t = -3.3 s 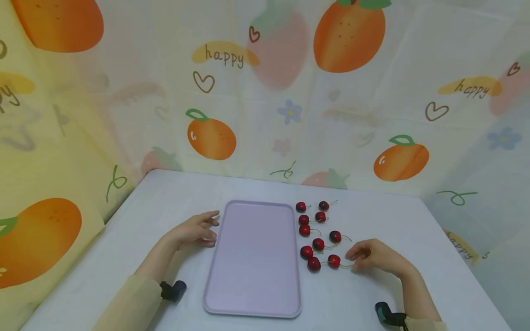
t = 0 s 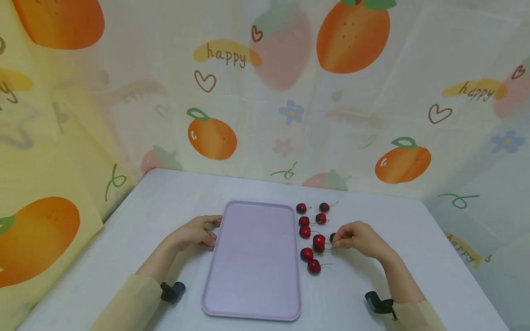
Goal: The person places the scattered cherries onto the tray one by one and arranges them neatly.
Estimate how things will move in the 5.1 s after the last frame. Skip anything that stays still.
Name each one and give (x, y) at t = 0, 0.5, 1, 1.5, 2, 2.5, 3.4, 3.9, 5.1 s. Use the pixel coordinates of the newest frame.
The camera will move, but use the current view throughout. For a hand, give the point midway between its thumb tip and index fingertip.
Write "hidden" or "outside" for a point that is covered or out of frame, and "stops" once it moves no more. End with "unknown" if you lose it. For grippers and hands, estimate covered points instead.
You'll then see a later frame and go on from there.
red cherry with stem: (319, 241) (304, 230) (288, 219) (272, 213) (255, 211) (247, 209) (239, 212) stops
right hand: (328, 242) (314, 231) (299, 221) (282, 215) (264, 213) (255, 211) (248, 214) (248, 213) (273, 200)

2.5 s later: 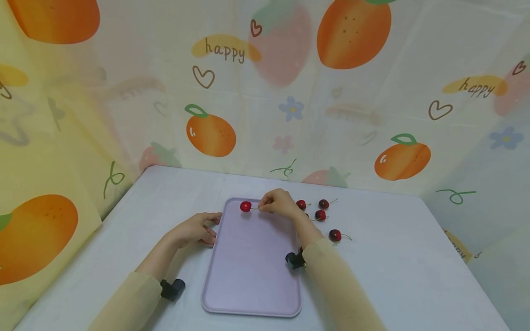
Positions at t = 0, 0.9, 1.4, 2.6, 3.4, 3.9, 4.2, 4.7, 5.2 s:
right hand: (254, 208) (247, 211) (247, 210) (273, 198) (314, 199) (334, 209) (337, 219) (340, 228) (339, 233)

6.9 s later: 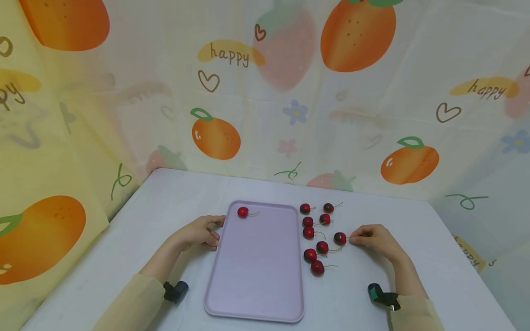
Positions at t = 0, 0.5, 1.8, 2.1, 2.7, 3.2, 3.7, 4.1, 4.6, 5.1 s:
dark red cherry with stem: (340, 238) (340, 235) (321, 221) (314, 218) (293, 219) (276, 218) (261, 217) (255, 216) (247, 219) (240, 223)
right hand: (344, 239) (344, 237) (327, 222) (321, 219) (300, 219) (283, 217) (268, 216) (262, 215) (255, 218) (247, 222)

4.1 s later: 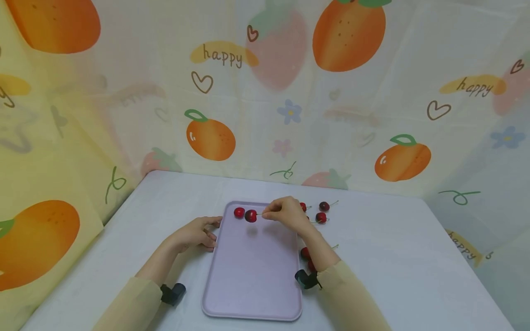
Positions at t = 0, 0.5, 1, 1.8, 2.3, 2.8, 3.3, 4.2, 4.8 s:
dark red cherry with stem: (251, 216) (243, 220) (236, 223) (236, 227) stops
right hand: (258, 215) (251, 218) (244, 222) (243, 225) (244, 226) (243, 227) (243, 226) (247, 221) (260, 210)

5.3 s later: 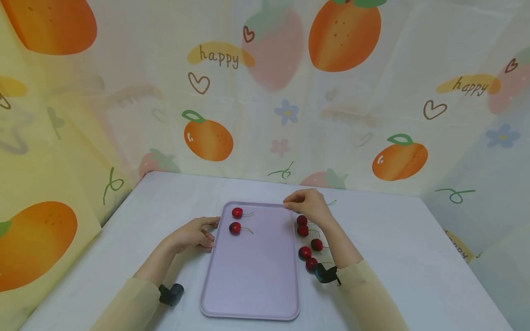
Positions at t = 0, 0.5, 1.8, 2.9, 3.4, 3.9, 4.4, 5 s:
red cherry with stem: (316, 245) (316, 245) (316, 245) (316, 245) (316, 245) (315, 241) (313, 237) (304, 231)
right hand: (279, 204) (298, 206) (327, 236) (326, 244) (326, 244) (326, 240) (325, 237) (316, 232)

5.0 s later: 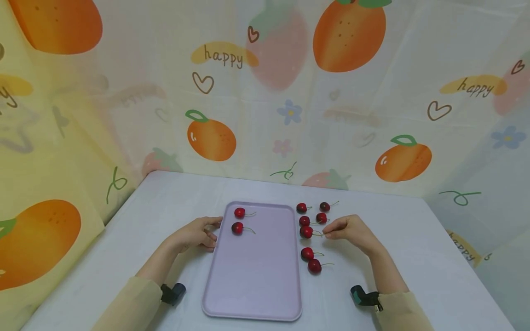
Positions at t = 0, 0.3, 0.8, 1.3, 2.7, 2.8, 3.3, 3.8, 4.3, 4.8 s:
red cherry with stem: (306, 232) (299, 232) (285, 233) (269, 236) (239, 236) (238, 236) (235, 240) (234, 245) stops
right hand: (319, 233) (312, 232) (298, 233) (283, 235) (253, 233) (251, 234) (248, 236) stops

